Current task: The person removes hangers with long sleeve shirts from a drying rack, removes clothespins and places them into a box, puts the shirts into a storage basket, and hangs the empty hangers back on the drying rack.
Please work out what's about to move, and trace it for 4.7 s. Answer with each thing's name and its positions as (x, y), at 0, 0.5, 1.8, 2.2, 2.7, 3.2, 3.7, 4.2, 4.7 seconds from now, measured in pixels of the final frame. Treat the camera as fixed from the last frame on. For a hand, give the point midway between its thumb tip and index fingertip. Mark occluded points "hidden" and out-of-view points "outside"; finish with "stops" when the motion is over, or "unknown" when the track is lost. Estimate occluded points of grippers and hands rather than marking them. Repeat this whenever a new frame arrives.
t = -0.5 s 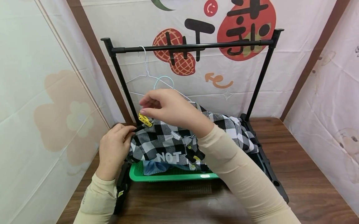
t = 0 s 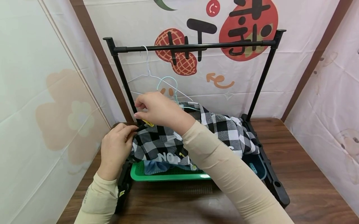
yellow clothespin: (147, 121) (147, 119) (146, 120) (144, 117) (146, 115) (157, 113) (173, 110) (194, 112) (214, 118)
black and white plaid shirt: (177, 144) (177, 145) (177, 145) (177, 145) (181, 144) (189, 143) stops
mint green wire hanger: (178, 105) (179, 106) (180, 107) (179, 106) (178, 99) (177, 89) (177, 91) (178, 108) (178, 107)
right hand: (128, 113) (136, 120) (135, 118) (133, 115) (134, 113) (145, 112) (162, 112) (182, 115) (204, 120)

